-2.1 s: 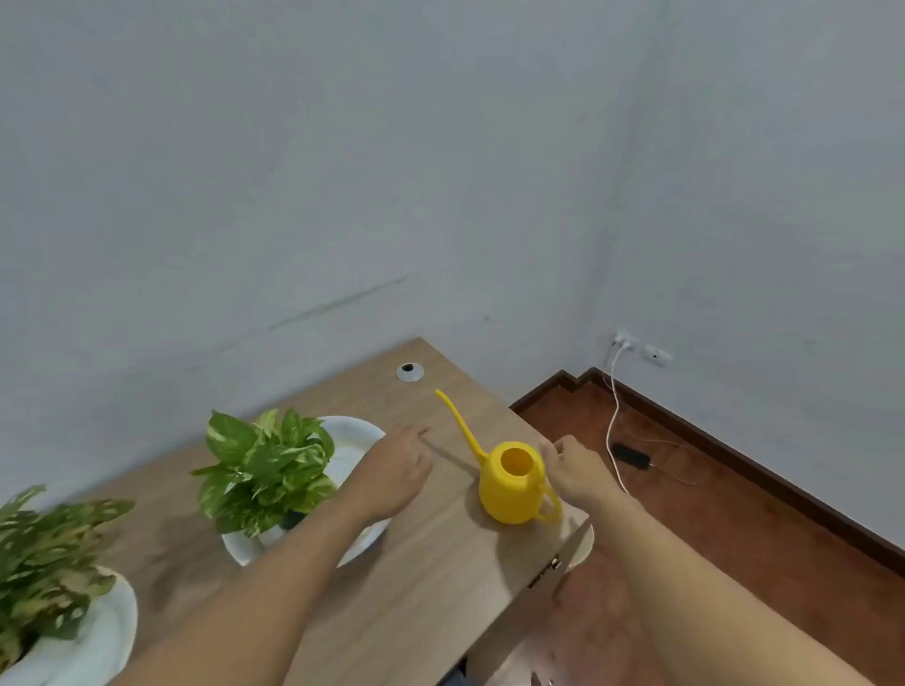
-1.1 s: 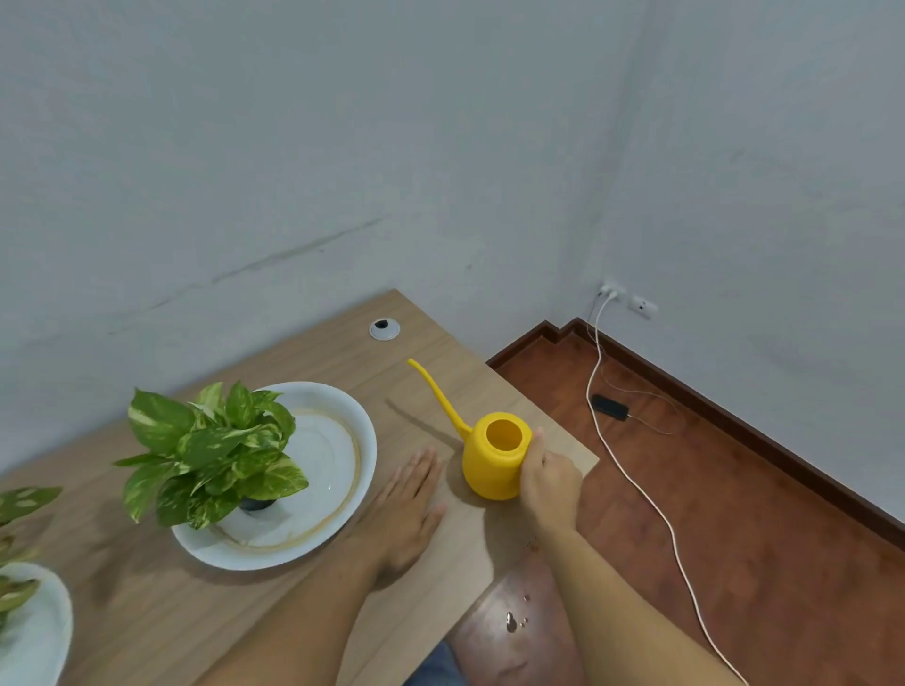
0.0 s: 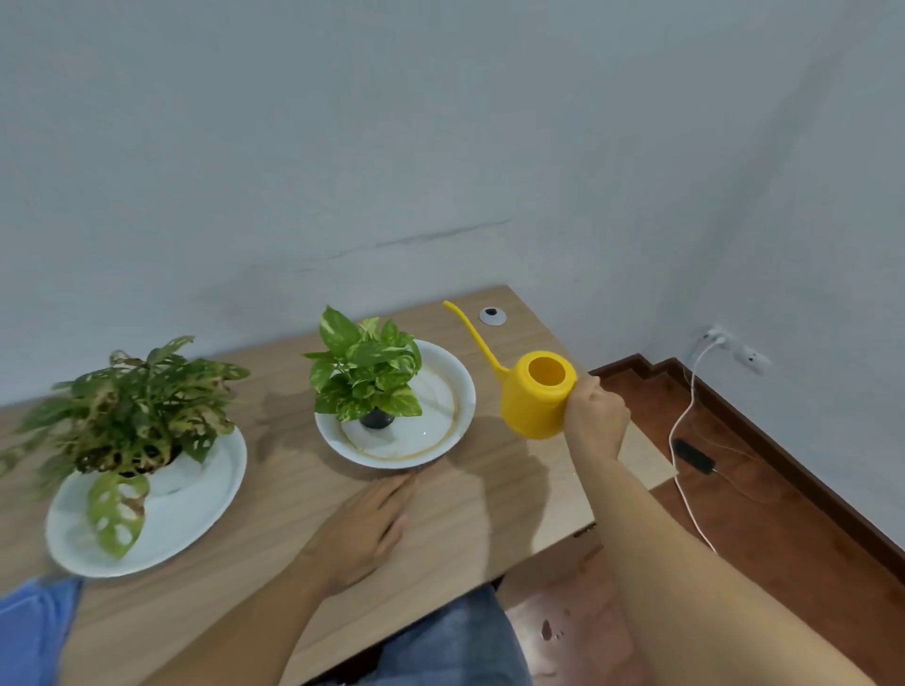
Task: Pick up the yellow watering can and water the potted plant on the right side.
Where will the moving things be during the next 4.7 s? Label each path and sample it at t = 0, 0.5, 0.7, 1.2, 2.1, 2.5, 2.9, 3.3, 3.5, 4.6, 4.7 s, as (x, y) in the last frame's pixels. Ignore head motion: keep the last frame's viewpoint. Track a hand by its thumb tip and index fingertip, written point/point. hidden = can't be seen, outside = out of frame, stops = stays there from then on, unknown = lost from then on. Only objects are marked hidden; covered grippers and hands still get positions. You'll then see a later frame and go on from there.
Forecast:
yellow watering can: (537, 396) (501, 377) (489, 378) (483, 366) (486, 350) (505, 362) (537, 369) (550, 359) (544, 343) (536, 351) (547, 354)
left hand: (404, 515)/(413, 478) (325, 523)/(313, 473) (312, 526)/(279, 480) stops
right hand: (599, 381)/(579, 411) (562, 355)/(553, 392) (544, 349)/(537, 383) (537, 328)/(539, 365) (528, 301)/(544, 333) (547, 314)/(560, 345) (581, 322)/(601, 358) (598, 315)/(613, 345) (591, 296)/(597, 327) (576, 301)/(593, 337) (585, 302)/(601, 339)

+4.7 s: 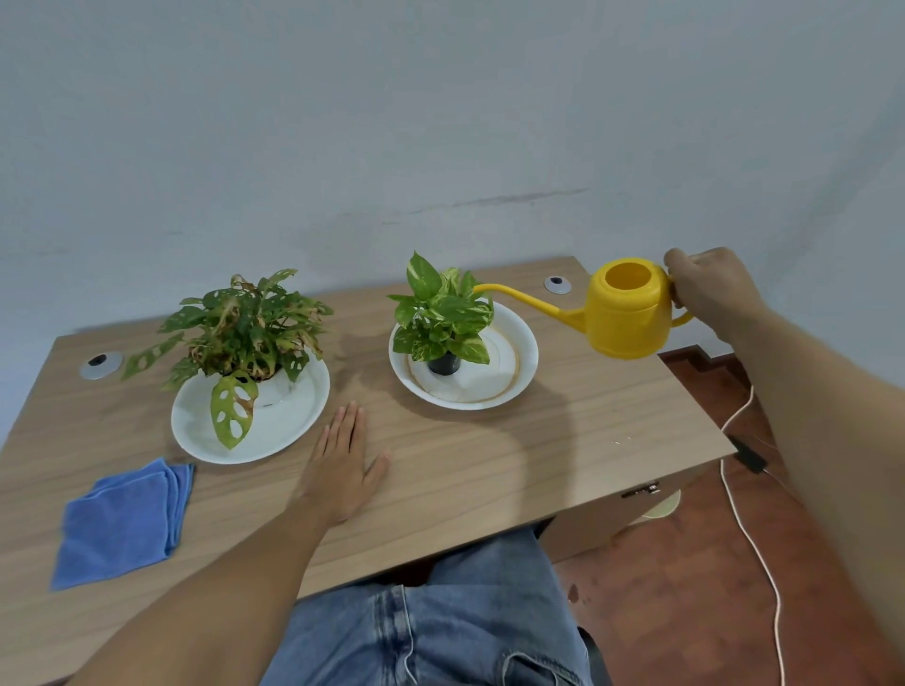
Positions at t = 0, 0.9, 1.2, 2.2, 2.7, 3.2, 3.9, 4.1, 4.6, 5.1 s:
yellow watering can: (628, 310) (600, 299) (559, 286) (400, 292) (418, 287) (420, 266) (360, 272) (381, 278) (430, 264) (407, 271)
left hand: (383, 453)/(358, 410) (374, 457)/(353, 413) (346, 468)/(331, 425) (306, 499)/(294, 451) stops
right hand: (675, 261)/(685, 300) (651, 251)/(646, 286) (608, 235)/(606, 270) (431, 231)/(439, 266) (448, 229)/(457, 262) (451, 210)/(454, 240) (386, 211)/(397, 241) (408, 217)/(416, 250) (467, 210)/(475, 248) (454, 224)/(448, 258)

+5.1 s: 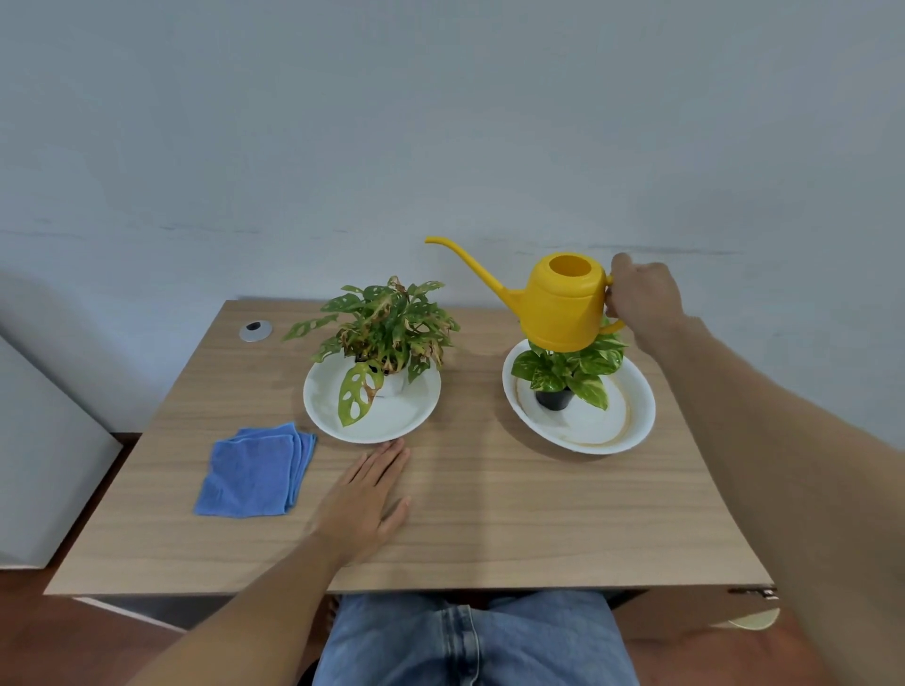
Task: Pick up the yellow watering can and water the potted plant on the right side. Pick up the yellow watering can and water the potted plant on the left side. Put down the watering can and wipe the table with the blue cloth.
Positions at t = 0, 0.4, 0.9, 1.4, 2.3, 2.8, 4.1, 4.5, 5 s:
yellow watering can: (561, 303) (577, 310) (679, 342) (751, 429) (744, 488) stops
left hand: (407, 494)/(403, 447) (431, 489)/(424, 442) (502, 502)/(501, 451) (556, 520)/(560, 470) (563, 519)/(566, 467) (562, 518)/(565, 468) (462, 482)/(456, 435) (381, 498)/(373, 454) (277, 504)/(264, 473)
right hand: (622, 267)/(607, 298) (647, 280)/(628, 308) (770, 322)/(745, 353) (850, 430)/(822, 444) (833, 503)/(790, 517) (815, 505)/(767, 531) (601, 432)/(608, 418) (488, 432)/(492, 427) (354, 457)/(357, 438)

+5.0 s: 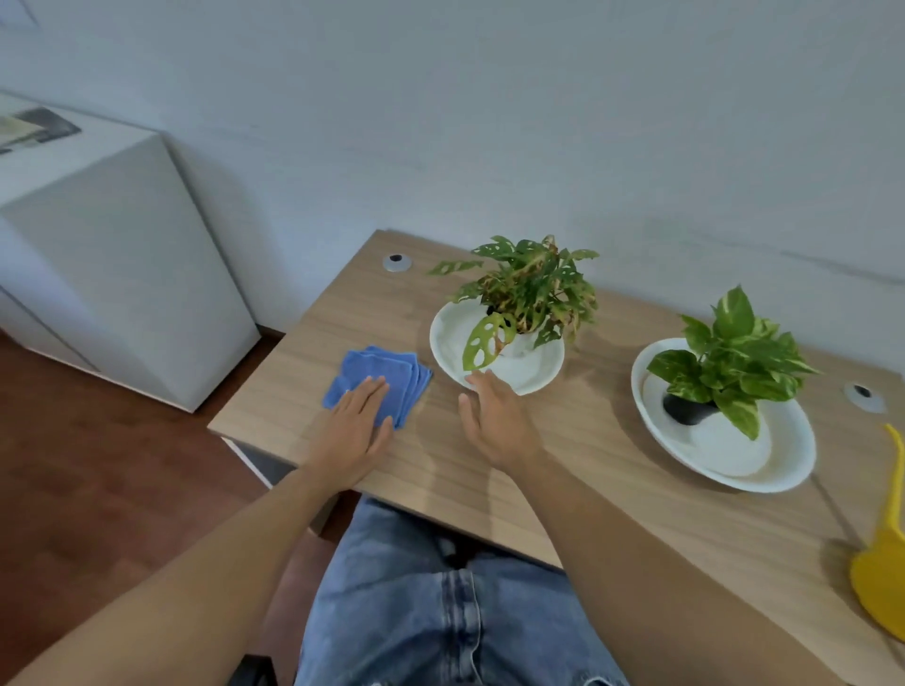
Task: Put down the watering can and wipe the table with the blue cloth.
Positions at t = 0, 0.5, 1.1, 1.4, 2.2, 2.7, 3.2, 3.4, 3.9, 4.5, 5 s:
blue cloth: (379, 385) (370, 385) (384, 351) (384, 351) (469, 444) (547, 457) (557, 433) (569, 406) (573, 390) (581, 441) (587, 378)
left hand: (390, 419)/(381, 389) (346, 380)/(345, 359) (331, 355)/(337, 329) (331, 353)/(336, 327) (424, 407)/(434, 388) (497, 435)/(510, 402) (497, 437)/(510, 398) (497, 436)/(510, 397) (498, 438)/(510, 396) (532, 432)/(540, 395) (535, 431)/(541, 392)
right hand: (466, 400)/(471, 383) (371, 378)/(377, 356) (357, 336)/(370, 310) (352, 340)/(362, 313) (442, 433)/(456, 399) (525, 442)/(547, 410) (534, 414)/(555, 385) (546, 386)/(562, 363) (552, 372)/(566, 348) (559, 420)/(575, 391) (571, 359)/(586, 339)

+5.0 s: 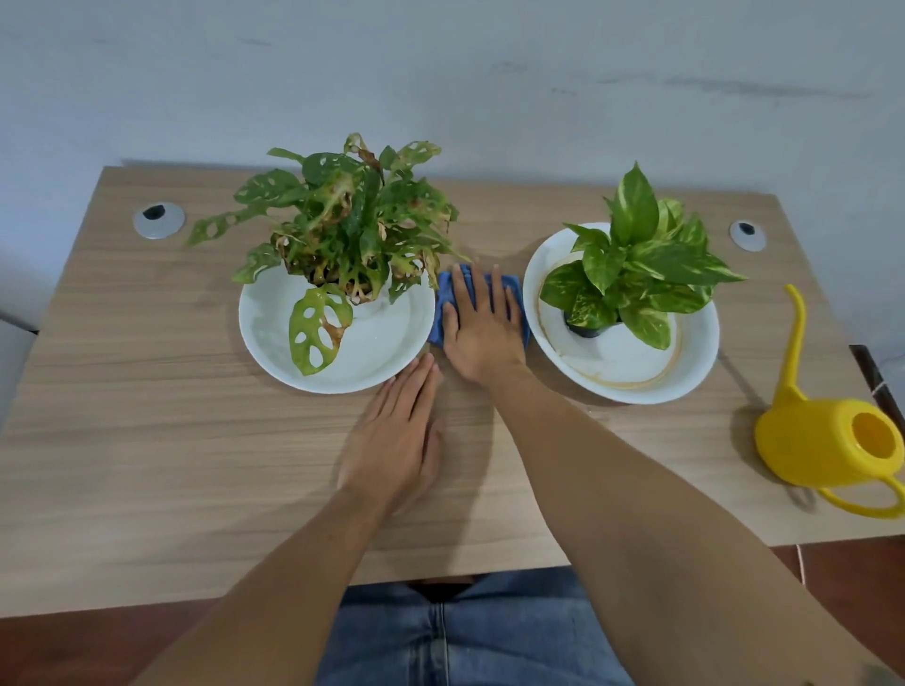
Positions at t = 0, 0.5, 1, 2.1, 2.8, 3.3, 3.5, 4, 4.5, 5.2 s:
blue cloth: (478, 308) (507, 388) (539, 425) (647, 448) (603, 448) (501, 377) (483, 334) (513, 401) (544, 433) (546, 437)
left hand: (432, 418)/(426, 364) (424, 421)/(426, 364) (435, 426)/(442, 368) (440, 424)/(443, 370) (438, 424)/(442, 369) (439, 421)/(438, 364) (439, 418)/(433, 361) (432, 415)/(432, 363) (465, 443)/(472, 403) (481, 461)/(478, 449)
right hand: (452, 302)/(463, 266) (482, 389)/(483, 344) (510, 422)/(517, 375) (622, 433)/(657, 408) (571, 444)/(599, 406) (476, 383)/(481, 339) (455, 335)/(465, 295) (486, 407)/(496, 360) (552, 462)/(560, 420) (545, 479)/(557, 470)

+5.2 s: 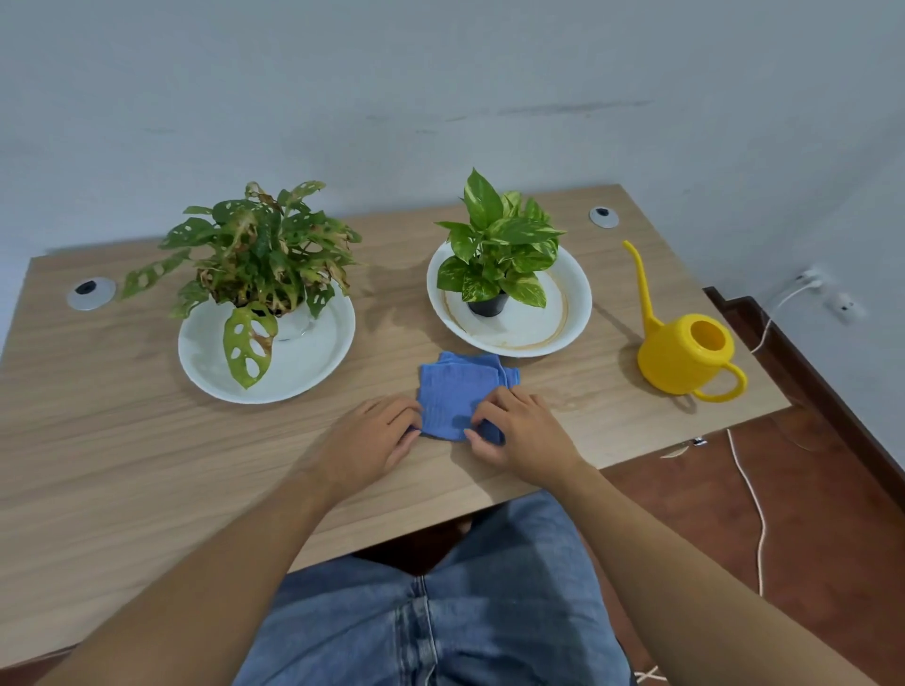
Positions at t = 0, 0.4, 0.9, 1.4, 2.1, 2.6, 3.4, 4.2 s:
blue cloth: (465, 397) (466, 398) (559, 419) (535, 421) (550, 411) (462, 404) (398, 315) (352, 412)
left hand: (414, 428)/(412, 423) (378, 429)/(365, 378) (378, 429)/(366, 379) (376, 432)/(364, 381) (379, 430)/(365, 379) (364, 430)/(360, 385) (313, 445)/(315, 399) (122, 494)/(113, 448)
right hand: (472, 433)/(481, 424) (415, 406)/(423, 364) (512, 413)/(540, 374) (482, 408)/(510, 373) (507, 390)/(560, 375) (418, 416)/(443, 371) (361, 325)/(369, 292) (320, 445)/(319, 399)

